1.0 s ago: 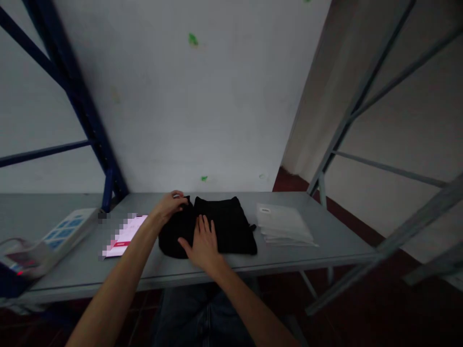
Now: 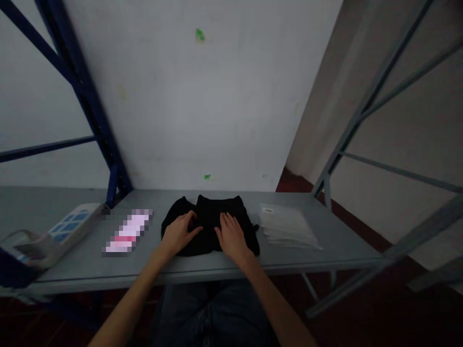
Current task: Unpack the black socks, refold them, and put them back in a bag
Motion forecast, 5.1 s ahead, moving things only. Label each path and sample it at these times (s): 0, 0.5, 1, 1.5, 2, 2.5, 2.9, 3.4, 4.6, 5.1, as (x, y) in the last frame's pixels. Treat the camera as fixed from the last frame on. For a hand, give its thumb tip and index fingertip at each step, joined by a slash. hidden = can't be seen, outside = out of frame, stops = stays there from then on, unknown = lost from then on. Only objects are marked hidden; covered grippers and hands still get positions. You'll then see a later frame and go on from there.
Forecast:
black sock: (218, 214) (218, 214) (230, 214) (226, 215) stops
translucent plastic bag with label: (287, 224) (287, 224) (287, 224) (287, 224) (287, 224) (287, 224) (290, 223) (239, 209) (219, 211) (218, 211)
left hand: (201, 228)/(197, 221) (198, 224)/(199, 218) (224, 214)/(231, 209) (217, 228)/(217, 221) (213, 227)/(213, 218) (210, 228)/(216, 219) (216, 234)/(220, 217) (218, 234)/(218, 214) (197, 223)/(198, 222) (195, 222)/(195, 222)
right hand: (217, 228)/(219, 214) (208, 232)/(215, 217) (227, 233)/(233, 211) (238, 213)/(238, 216) (231, 218)/(234, 214) (265, 227)/(263, 223) (265, 223)/(263, 222) (237, 217)/(231, 214) (238, 218)/(233, 217) (245, 214)/(241, 213)

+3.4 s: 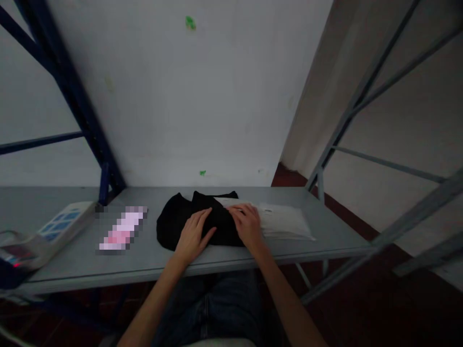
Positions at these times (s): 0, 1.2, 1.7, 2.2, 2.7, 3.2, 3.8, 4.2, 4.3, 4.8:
translucent plastic bag with label: (234, 204) (214, 207) (214, 207) (211, 208) (208, 207) (203, 202) (199, 201) (200, 194) (197, 193) (197, 198)
left hand: (214, 229)/(213, 210) (193, 219)/(194, 218) (190, 218)/(191, 218) (197, 221)/(192, 216) (192, 220)/(191, 220) (190, 222)/(194, 219) (190, 217)/(191, 205) (190, 211)/(190, 199) (189, 210)/(189, 197) (188, 214)/(191, 201)
right hand: (233, 212)/(227, 209) (234, 213)/(229, 212) (241, 209)/(237, 208) (238, 209)/(232, 208) (228, 214)/(222, 211) (216, 214)/(213, 209) (206, 213)/(205, 200) (218, 201)/(218, 193) (225, 204)/(229, 196) (219, 211)/(225, 209)

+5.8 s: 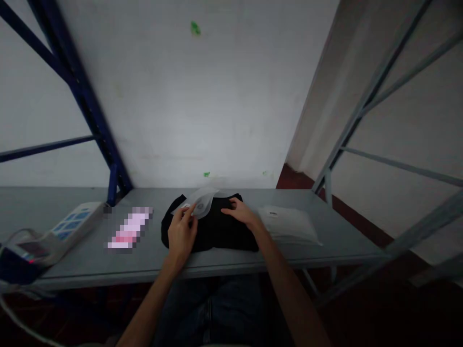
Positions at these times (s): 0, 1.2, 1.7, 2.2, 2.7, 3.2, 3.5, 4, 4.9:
black sock: (223, 209) (212, 212) (206, 210) (203, 209) (206, 213) (207, 213) (206, 214) (206, 211) (213, 213)
translucent plastic bag with label: (198, 201) (191, 210) (196, 207) (198, 205) (202, 211) (203, 211) (203, 212) (202, 210) (213, 213)
left hand: (194, 216)/(196, 204) (201, 225)/(205, 210) (204, 228)/(211, 209) (205, 229)/(213, 210) (191, 226)/(200, 214) (187, 224)/(193, 218) (184, 223)/(191, 215) (222, 225)/(227, 220) (189, 224)/(190, 223)
right hand: (221, 211)/(225, 203) (213, 210)/(216, 203) (212, 207)/(212, 203) (208, 207)/(208, 201) (221, 216)/(219, 216) (237, 224)/(236, 221) (226, 223)/(221, 218) (228, 220)/(225, 220) (240, 218)/(237, 220)

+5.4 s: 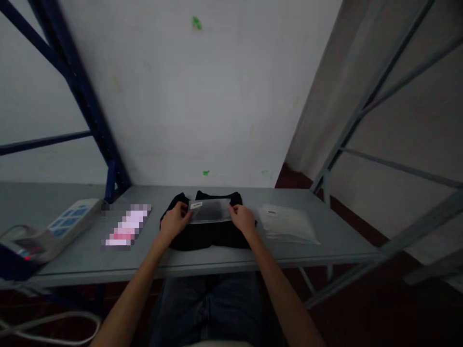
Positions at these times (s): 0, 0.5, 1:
right hand: (230, 208)/(232, 211) (237, 209)/(237, 213) (240, 208)/(240, 211)

